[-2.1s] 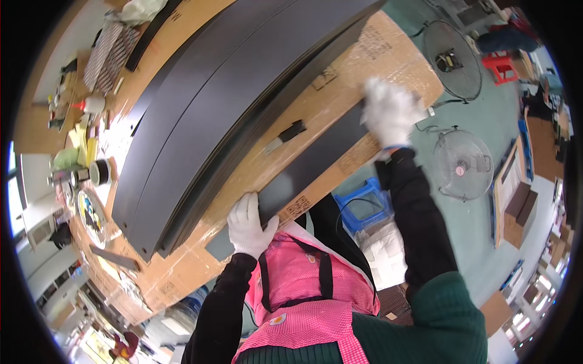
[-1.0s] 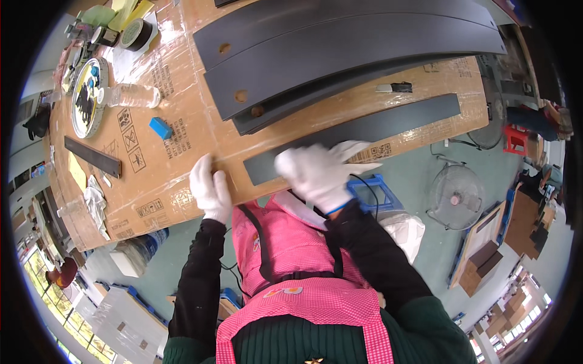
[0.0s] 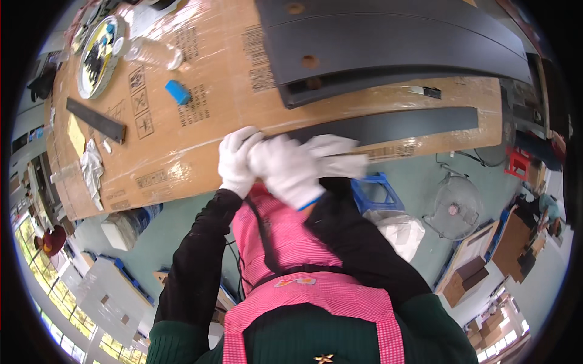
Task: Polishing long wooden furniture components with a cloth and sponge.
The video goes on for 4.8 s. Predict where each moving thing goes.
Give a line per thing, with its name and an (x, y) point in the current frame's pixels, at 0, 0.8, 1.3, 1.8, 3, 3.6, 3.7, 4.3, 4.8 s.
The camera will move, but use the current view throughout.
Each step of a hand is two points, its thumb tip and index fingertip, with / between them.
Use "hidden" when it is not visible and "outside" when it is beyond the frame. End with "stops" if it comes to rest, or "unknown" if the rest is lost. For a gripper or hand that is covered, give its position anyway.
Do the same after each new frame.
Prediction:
long dark wooden slat: (378, 127) (370, 126) (367, 125) (364, 124) (366, 122) (373, 122) (377, 122) (383, 127) (373, 129)
white polishing cloth: (310, 157) (410, 143) (394, 144) (380, 149) (378, 149) (368, 134) (364, 132) (478, 115) (481, 103)
left hand: (256, 150)/(261, 136) (313, 126)/(318, 118) (309, 127)/(315, 118) (310, 125)/(316, 117) (311, 126)/(316, 116) (300, 125)/(301, 101) (296, 124)/(299, 98) (281, 130)/(286, 109) (247, 125)/(238, 117)
right hand: (270, 161)/(271, 155) (391, 137)/(396, 130) (380, 145)/(391, 133) (373, 149)/(383, 135) (376, 142)/(390, 135) (335, 128)/(332, 116) (334, 129)/(337, 120) (480, 103)/(481, 101) (480, 99)/(488, 90)

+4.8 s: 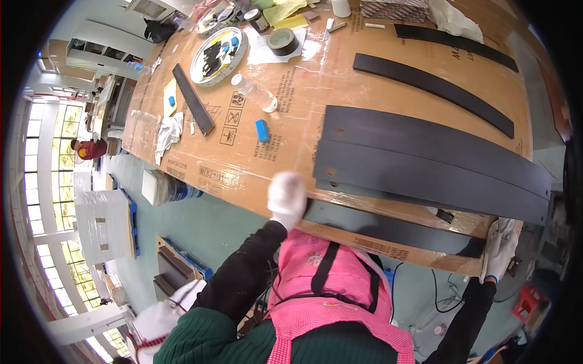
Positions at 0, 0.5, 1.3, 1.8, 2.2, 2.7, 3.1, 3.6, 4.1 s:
white polishing cloth: (496, 238) (497, 252) stops
blue sponge block: (262, 130) (271, 169) (420, 275) (452, 276) (431, 278) (397, 282) (394, 277) (396, 276) (406, 282)
left hand: (301, 183)/(298, 174) (275, 178)/(275, 167) (392, 274)/(412, 256) (340, 229)/(347, 200) (342, 247)/(350, 213) (335, 247)/(364, 211) (333, 245)/(362, 207) (332, 245)/(360, 205) (331, 238)/(356, 206)
right hand: (499, 235)/(511, 227) (372, 245)/(374, 239) (427, 271)/(416, 268) (460, 275)/(457, 266) (434, 284)/(435, 273) (383, 273)/(400, 275) (376, 266)/(394, 270) (376, 264)/(393, 269) (394, 277)/(405, 279)

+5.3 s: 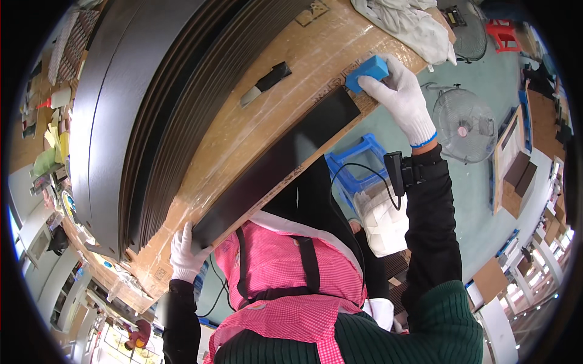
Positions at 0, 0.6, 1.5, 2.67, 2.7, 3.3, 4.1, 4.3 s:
long dark wooden slat: (278, 164) (267, 162) (264, 155) (251, 187) (253, 193) hidden outside outside
blue sponge block: (367, 73) (377, 100) (402, 138) (407, 104) (412, 97) (386, 49) (395, 63) (391, 59)
left hand: (209, 249)/(188, 221) (206, 247)/(184, 218) (212, 267)/(206, 246) (213, 275)/(188, 256) (210, 282)/(184, 263) (53, 164)/(38, 140) (129, 78)/(120, 56) (129, 78)/(118, 57)
right hand: (358, 81)/(362, 66) (368, 106)/(374, 91) (404, 137)/(399, 135) (411, 99)/(402, 99) (418, 94)/(408, 93) (398, 53)/(381, 41) (403, 64)/(385, 49) (402, 63)/(383, 47)

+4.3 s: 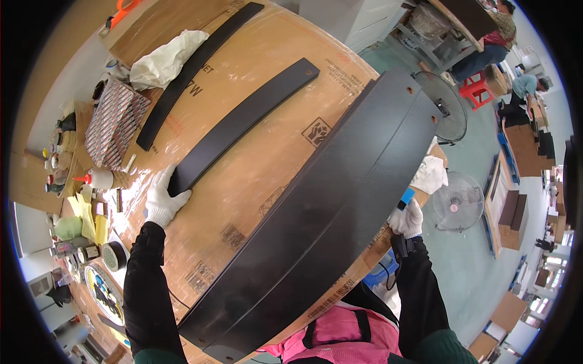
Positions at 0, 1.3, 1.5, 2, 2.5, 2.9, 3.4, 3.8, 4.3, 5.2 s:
long dark wooden slat: (232, 126) (216, 146) stops
white polishing cloth: (430, 175) (430, 175) (430, 175) (430, 175) (430, 175) (428, 160) (448, 246) (418, 278) (384, 290) (543, 263)
blue sponge block: (406, 198) (297, 302) (267, 313) (218, 300) hidden hidden hidden hidden hidden hidden
long dark wooden slat: (351, 232) (335, 257) (308, 266) (297, 245) (314, 249) (408, 262) (384, 225) (367, 218) (365, 221) (371, 229)
left hand: (188, 194)/(173, 166) (253, 314)/(227, 307) (262, 310)/(234, 303) (279, 294)/(250, 294) (270, 299)/(240, 292) (296, 343)/(278, 343) (305, 299)/(293, 289) (298, 282)/(283, 269) (308, 270)/(290, 259) (322, 279)/(304, 263)
right hand: (414, 201)/(401, 188) (304, 306)/(294, 293) (270, 320)/(266, 308) (214, 322)/(216, 306) (289, 305)/(288, 299) (392, 137)/(404, 127) (444, 238)/(445, 234) (418, 268)/(419, 270) (384, 259)/(384, 258) (545, 250)/(544, 236)

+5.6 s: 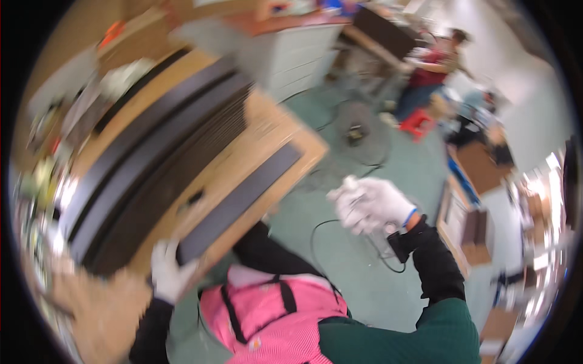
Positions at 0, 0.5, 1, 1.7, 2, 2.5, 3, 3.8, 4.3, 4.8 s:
white polishing cloth: (357, 205) (217, 215) (321, 117) (333, 161) (346, 254) (360, 286) (343, 282) (342, 282) (350, 262) (282, 162)
long dark wooden slat: (235, 205) (241, 198) (231, 215) (226, 201) (280, 165) hidden hidden hidden (233, 197) (217, 237)
left hand: (196, 265)/(177, 242) (199, 269)/(178, 248) (202, 273)/(182, 251) (190, 269)/(168, 249) (243, 257)/(232, 231) (284, 260)/(279, 234) (280, 255)/(276, 230) (271, 252)/(268, 227) (202, 259)/(189, 236) (188, 307)/(154, 293)
right hand: (354, 200)/(352, 191) (202, 230)/(196, 206) (316, 125)/(313, 117) (321, 163)/(324, 163) (337, 246)/(333, 250) (365, 268)/(358, 269) (352, 263)/(345, 265) (350, 264)/(343, 273) (351, 241)/(346, 240) (271, 154)/(279, 151)

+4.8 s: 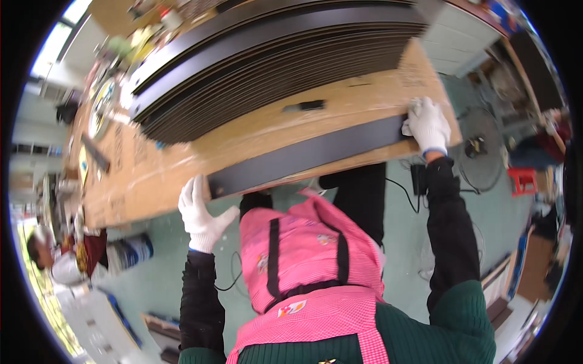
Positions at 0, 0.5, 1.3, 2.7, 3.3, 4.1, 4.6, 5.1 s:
white polishing cloth: (416, 120) (226, 184) (388, 134) (435, 122) (420, 125) (428, 120) (433, 115) (400, 133)
long dark wooden slat: (310, 155) (309, 159) (322, 157) (334, 147) (329, 150) (330, 150) (332, 149) (328, 152)
left hand: (234, 207)/(207, 175) (222, 196)/(205, 176) (229, 213)/(204, 169) (284, 174)/(270, 144) stops
right hand: (410, 105)/(416, 108) (212, 186)/(211, 177) (374, 127)/(377, 125) (424, 112)/(425, 114) (400, 113)/(405, 113) (430, 111)/(437, 109) (425, 114)/(433, 110) (401, 126)/(403, 122)

